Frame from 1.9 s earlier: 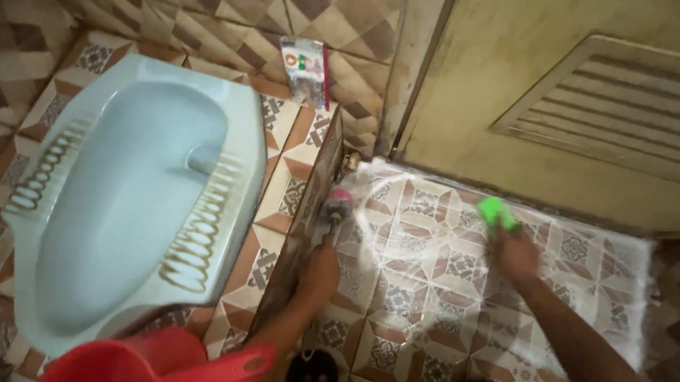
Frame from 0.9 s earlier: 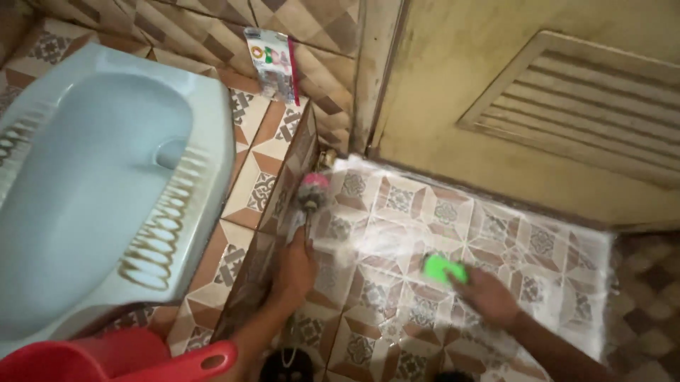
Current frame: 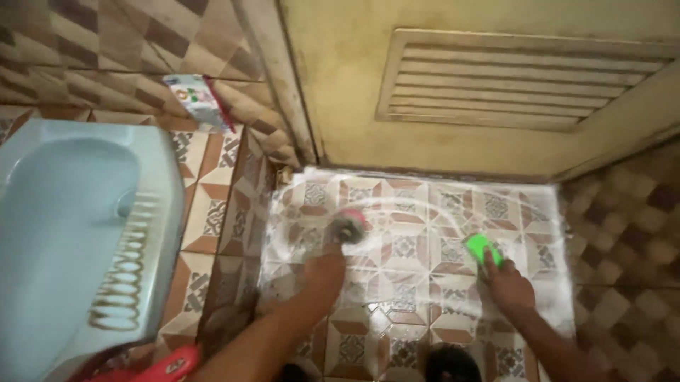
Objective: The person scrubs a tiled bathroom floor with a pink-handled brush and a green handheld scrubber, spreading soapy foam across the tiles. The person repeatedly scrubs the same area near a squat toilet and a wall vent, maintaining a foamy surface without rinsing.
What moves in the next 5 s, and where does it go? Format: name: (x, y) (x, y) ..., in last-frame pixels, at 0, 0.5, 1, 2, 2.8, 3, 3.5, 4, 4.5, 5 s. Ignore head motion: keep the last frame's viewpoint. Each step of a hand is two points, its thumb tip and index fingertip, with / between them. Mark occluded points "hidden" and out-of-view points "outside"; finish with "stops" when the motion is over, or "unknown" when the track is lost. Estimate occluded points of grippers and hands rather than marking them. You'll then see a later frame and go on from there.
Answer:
pink and gray toilet brush: (344, 232) (346, 222) (385, 227) (396, 226) (355, 229) (333, 224) (334, 225) (300, 222) (331, 218) (297, 231)
green handheld scrub brush: (483, 251) (430, 244) (477, 216) (538, 236) (544, 286) (441, 278) (493, 265) (519, 208) (370, 208) (387, 250)
left hand: (333, 267)/(328, 249) (343, 269)/(341, 260) (375, 267)/(370, 249) (383, 265)/(381, 248) (350, 265)/(350, 260) (339, 260)/(337, 257) (338, 265)/(335, 258) (303, 257)/(309, 265) (327, 254)/(329, 260) (303, 271)/(304, 272)
right hand: (484, 279)/(485, 252) (438, 274)/(438, 247) (477, 245)/(481, 220) (527, 246)/(535, 245) (514, 297)/(538, 285) (443, 309)/(447, 284) (477, 284)/(494, 264) (503, 226)/(510, 230) (386, 230)/(378, 208) (390, 275)/(392, 247)

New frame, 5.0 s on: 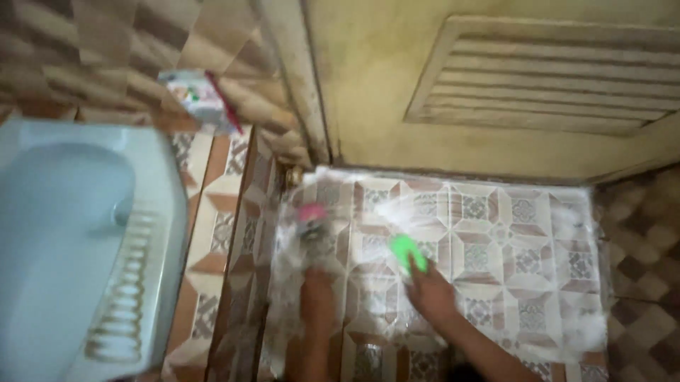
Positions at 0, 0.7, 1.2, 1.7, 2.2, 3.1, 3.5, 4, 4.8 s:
pink and gray toilet brush: (312, 232) (323, 219) (336, 221) (303, 234) (345, 237) (297, 244) (285, 241) (286, 242) (350, 241)
green handheld scrub brush: (408, 255) (400, 233) (425, 192) (427, 213) (477, 216) (386, 265) (376, 216) (371, 195) (416, 268)
left hand: (319, 275)/(320, 275) (333, 268)/(326, 266) (337, 260)/(338, 268) (316, 273)/(317, 281) (346, 277)/(350, 287) (297, 288)/(305, 297) (284, 274)/(295, 285) (283, 281)/(297, 292) (351, 277)/(360, 293)
right hand: (411, 282)/(414, 252) (394, 255)/(401, 228) (434, 219)/(428, 189) (429, 243)/(430, 235) (462, 232)/(483, 227) (394, 283)/(395, 260) (399, 233)/(376, 207) (376, 221)/(383, 195) (442, 276)/(428, 260)

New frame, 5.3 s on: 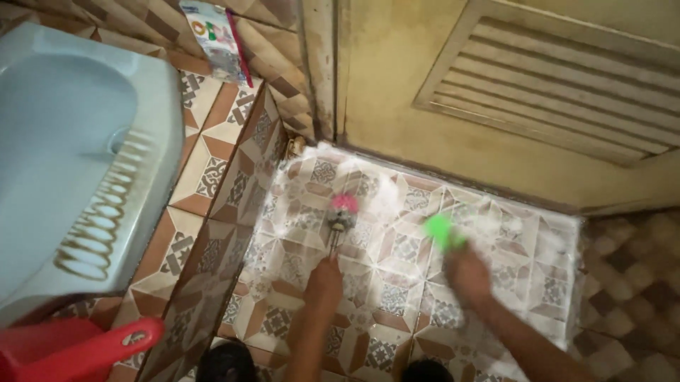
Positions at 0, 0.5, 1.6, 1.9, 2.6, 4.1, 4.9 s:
pink and gray toilet brush: (340, 222) (338, 222) (286, 184) (276, 184) (275, 184) (345, 208) (400, 219)
green handheld scrub brush: (444, 232) (461, 206) (395, 188) (323, 214) (330, 175) (381, 257) (506, 229)
left hand: (329, 254)/(335, 269) (323, 255)/(330, 274) (271, 231)/(280, 236) (262, 228)/(268, 233) (260, 228)/(265, 234) (331, 246)/(332, 253) (378, 251)/(373, 250)
right hand: (446, 249)/(459, 238) (446, 236)/(464, 216) (388, 221)/(397, 195) (346, 215)/(343, 204) (327, 205)/(338, 180) (409, 282)/(389, 260) (506, 260)/(509, 235)

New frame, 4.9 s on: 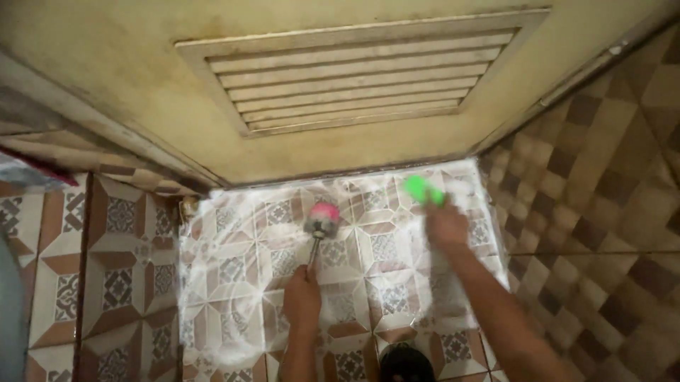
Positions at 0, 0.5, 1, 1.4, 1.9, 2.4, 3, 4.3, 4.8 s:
pink and gray toilet brush: (320, 229) (348, 215) (343, 238) (336, 244) (305, 254) (228, 262) (218, 250) (320, 235) (299, 243)
green handheld scrub brush: (423, 192) (390, 235) (475, 220) (402, 221) (434, 291) (252, 299) (357, 287) (364, 250) (365, 206)
left hand: (309, 270)/(308, 269) (332, 254)/(335, 254) (329, 275)/(334, 283) (319, 283)/(326, 289) (292, 302)/(299, 301) (234, 317)/(242, 306) (215, 301)/(222, 292) (309, 279)/(317, 285) (296, 288)/(313, 294)
right hand: (435, 220)/(427, 197) (419, 255)/(394, 229) (453, 237)/(478, 216) (408, 236)/(423, 230) (422, 312)/(438, 285) (283, 305)/(248, 300) (364, 321)/(363, 319) (375, 254)/(362, 258) (375, 228)/(372, 198)

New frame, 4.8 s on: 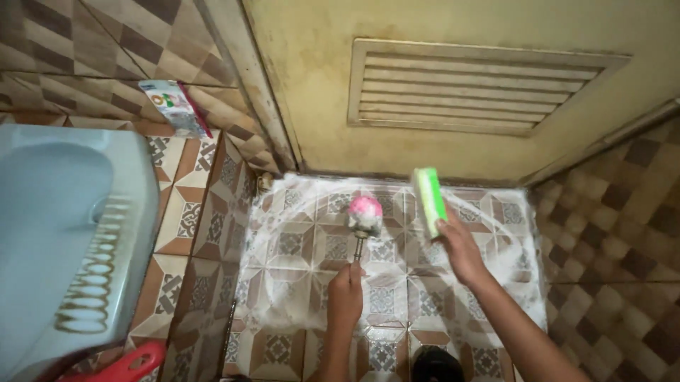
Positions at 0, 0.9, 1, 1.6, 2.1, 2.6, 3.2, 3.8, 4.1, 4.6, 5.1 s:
pink and gray toilet brush: (362, 227) (349, 242) (356, 239) (353, 246) (372, 252) (370, 242) (347, 235) (264, 250) (261, 247) (261, 234) (269, 232)
green handheld scrub brush: (430, 203) (435, 190) (374, 221) (438, 186) (402, 232) (387, 231) (431, 226) (317, 241) (345, 214) (324, 189) (402, 201)
left hand: (355, 264)/(366, 274) (344, 274)/(347, 286) (349, 273)/(352, 284) (348, 275)/(351, 280) (363, 282)/(364, 293) (369, 271)/(377, 280) (345, 268)/(349, 269) (268, 280)/(266, 273) (266, 281)/(269, 277) (263, 269)/(263, 258) (271, 265)/(270, 256)
right hand: (438, 221)/(436, 199) (422, 218)/(435, 195) (393, 239)/(395, 219) (430, 209)/(446, 185) (416, 230)/(404, 231) (387, 265)/(395, 218) (429, 246)/(437, 219) (323, 246)/(333, 234) (343, 236)/(345, 213) (328, 210)/(325, 185) (378, 214)/(409, 198)

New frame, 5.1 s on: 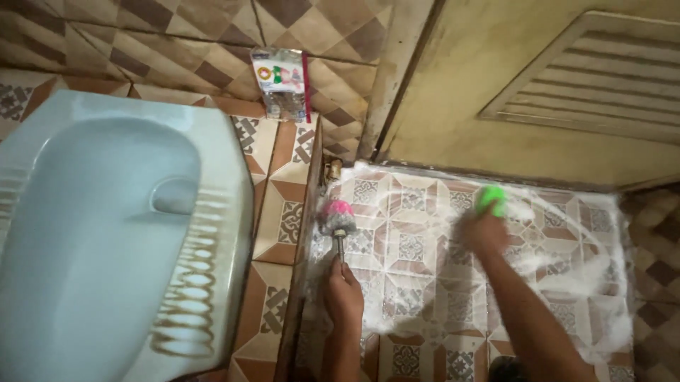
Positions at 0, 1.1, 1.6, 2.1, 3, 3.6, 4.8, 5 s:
pink and gray toilet brush: (339, 228) (404, 223) (411, 233) (386, 236) (434, 241) (442, 241) (443, 243) (449, 241)
green handheld scrub brush: (490, 203) (607, 246) (465, 227) (463, 289) (589, 325) (601, 242) (611, 305) (620, 368)
left hand: (344, 266)/(340, 255) (403, 267)/(398, 250) (406, 274)/(403, 261) (381, 277)/(382, 269) (423, 276)/(421, 271) (433, 276)/(424, 269) (433, 274)/(426, 268) (436, 274)/(430, 267)
right hand: (461, 216)/(496, 200) (581, 253)/(610, 242) (484, 247)/(473, 231) (482, 312)/(476, 304) (567, 328)/(595, 321) (597, 254)/(609, 236) (600, 320)/(624, 309) (604, 370)/(632, 373)

